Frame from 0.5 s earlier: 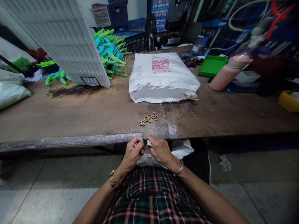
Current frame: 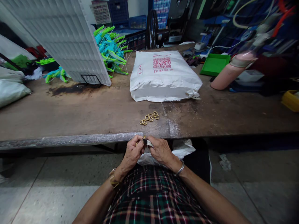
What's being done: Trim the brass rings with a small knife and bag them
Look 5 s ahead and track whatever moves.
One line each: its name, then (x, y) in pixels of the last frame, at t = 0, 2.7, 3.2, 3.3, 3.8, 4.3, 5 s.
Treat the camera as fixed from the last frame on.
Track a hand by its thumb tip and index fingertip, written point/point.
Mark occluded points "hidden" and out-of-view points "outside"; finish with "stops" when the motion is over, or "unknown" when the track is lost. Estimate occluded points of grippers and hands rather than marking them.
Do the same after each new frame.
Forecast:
small knife with white handle: (149, 142) hidden hidden hidden (158, 117) (152, 130) (150, 134)

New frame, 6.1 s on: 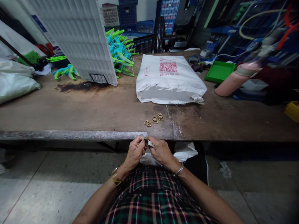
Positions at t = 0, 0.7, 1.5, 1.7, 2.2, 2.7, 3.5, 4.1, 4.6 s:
small knife with white handle: (149, 143) (157, 129) (148, 123) (149, 123) (153, 121) (166, 128) (164, 134) (163, 138) (158, 141)
brass ring: (145, 141) (154, 150) hidden hidden hidden hidden hidden hidden hidden
brass ring: hidden hidden hidden hidden hidden (157, 132) (157, 139) (157, 138) (154, 138)
left hand: (146, 139)/(145, 144) (154, 149)/(151, 156) (160, 146)/(159, 144) (160, 148)/(159, 146) (161, 152)/(161, 152) (155, 129)/(155, 130) (158, 140)/(157, 143) (158, 138)/(157, 142) (157, 137)/(154, 142)
right hand: (153, 146)/(148, 146) (159, 132)/(157, 130) (151, 125)/(151, 122) (152, 125)/(151, 123) (154, 124)/(151, 122) (159, 130)/(159, 134) (157, 134)/(159, 139) (161, 139)/(160, 142) (161, 143)/(158, 140)

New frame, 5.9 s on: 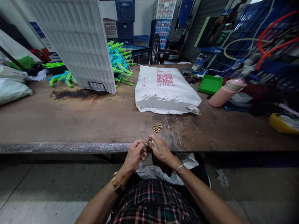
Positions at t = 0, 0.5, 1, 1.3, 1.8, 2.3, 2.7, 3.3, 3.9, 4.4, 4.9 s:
small knife with white handle: (152, 141) (153, 143) (150, 147) (149, 147) (148, 147) (155, 131) (154, 127) (152, 125) (153, 122) (155, 130) (153, 134)
brass ring: (146, 144) (146, 146) (145, 146) (145, 146) (144, 146) (144, 149) hidden hidden hidden hidden hidden
left hand: (145, 142)/(145, 144) (148, 145)/(147, 149) (148, 145)/(146, 148) (147, 145)/(145, 149) (146, 146)/(144, 151) (145, 145)/(147, 150) (142, 147)/(143, 150) (142, 147)/(139, 154) (142, 140)/(141, 141) (146, 134)/(146, 137) (148, 139)/(147, 143)
right hand: (148, 142)/(148, 142) (148, 143)/(151, 148) (152, 149)/(149, 150) (151, 150)/(148, 150) (151, 150)/(148, 147) (157, 132)/(156, 128) (155, 129)/(156, 126) (155, 128)/(154, 126) (153, 126)/(153, 127) (149, 136)/(151, 138) (149, 136)/(152, 140)

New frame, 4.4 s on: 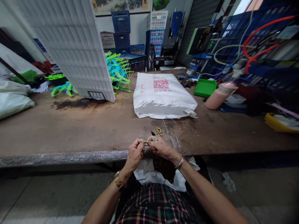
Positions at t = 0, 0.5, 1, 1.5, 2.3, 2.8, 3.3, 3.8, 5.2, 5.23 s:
small knife with white handle: (154, 136) (152, 141) (151, 147) (149, 148) (155, 136) (158, 139) (152, 139) (156, 140) (149, 151) (149, 151)
brass ring: (146, 142) (147, 148) (147, 147) (145, 147) (144, 150) hidden hidden hidden hidden hidden
brass ring: hidden (157, 136) (157, 136) (157, 136) (155, 140) (154, 142) (152, 143) (151, 149) (143, 150) (143, 150)
left hand: (144, 141)/(145, 144) (147, 145)/(147, 150) (146, 145)/(145, 149) (146, 145)/(145, 151) (143, 146)/(144, 148) (142, 146)/(142, 151) (144, 147)/(143, 149) (150, 151)/(151, 150) (144, 148)/(143, 152) (144, 148)/(143, 152)
right hand: (148, 142)/(150, 144) (148, 143)/(151, 146) (152, 148)/(150, 149) (153, 151)/(149, 149) (157, 138)/(157, 134) (158, 141)/(157, 138) (155, 142)/(154, 139) (150, 145)/(149, 146) (150, 154)/(147, 154) (150, 154)/(147, 154)

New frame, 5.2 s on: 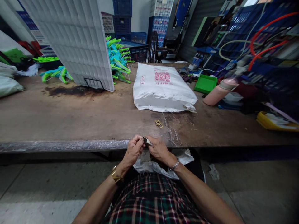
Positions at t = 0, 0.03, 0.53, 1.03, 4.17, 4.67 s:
small knife with white handle: (148, 141) (148, 141) (148, 140) (160, 121) (159, 127) (172, 139)
right hand: (149, 144)/(146, 144) (149, 144)/(146, 144) (153, 142)/(149, 139) (160, 122)/(161, 124) (160, 133)/(160, 128) (165, 144)/(164, 143)

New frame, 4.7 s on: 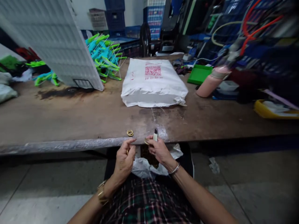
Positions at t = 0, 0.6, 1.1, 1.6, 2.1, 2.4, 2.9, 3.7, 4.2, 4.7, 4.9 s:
small knife with white handle: (156, 135) (143, 142) (144, 146) (145, 147) (139, 152) (139, 153) (136, 131) (141, 123) (137, 125) (140, 126) (136, 130)
brass ring: (147, 142) (134, 149) (136, 151) (136, 149) (133, 148) (133, 149) (128, 153) hidden hidden hidden hidden
brass ring: (129, 133) (129, 133) (129, 133) (129, 133) (129, 133) (129, 133) (129, 133) (134, 128) (131, 135) (127, 133) (128, 132)
brass ring: (131, 134) (131, 134) (131, 134) (131, 134) (131, 134) (131, 134) (131, 134) (135, 130) (132, 136) hidden hidden
left hand: (137, 145)/(136, 140) (133, 151)/(135, 151) (137, 152)/(137, 155) (134, 151)/(134, 156) (133, 151)/(132, 155) (132, 152)/(132, 156) (127, 149)/(130, 157) (121, 139)/(121, 142) (128, 133)/(131, 130) (126, 132)/(127, 134) (126, 132)/(127, 134)
right hand: (147, 140)/(148, 139) (136, 147)/(137, 148) (136, 148)/(140, 153) (140, 147)/(140, 153) (141, 156)/(137, 155) (140, 156)/(137, 154) (136, 133)/(137, 132) (136, 126)/(137, 128) (131, 132)/(133, 133) (133, 127)/(134, 131) (130, 129)/(131, 133)

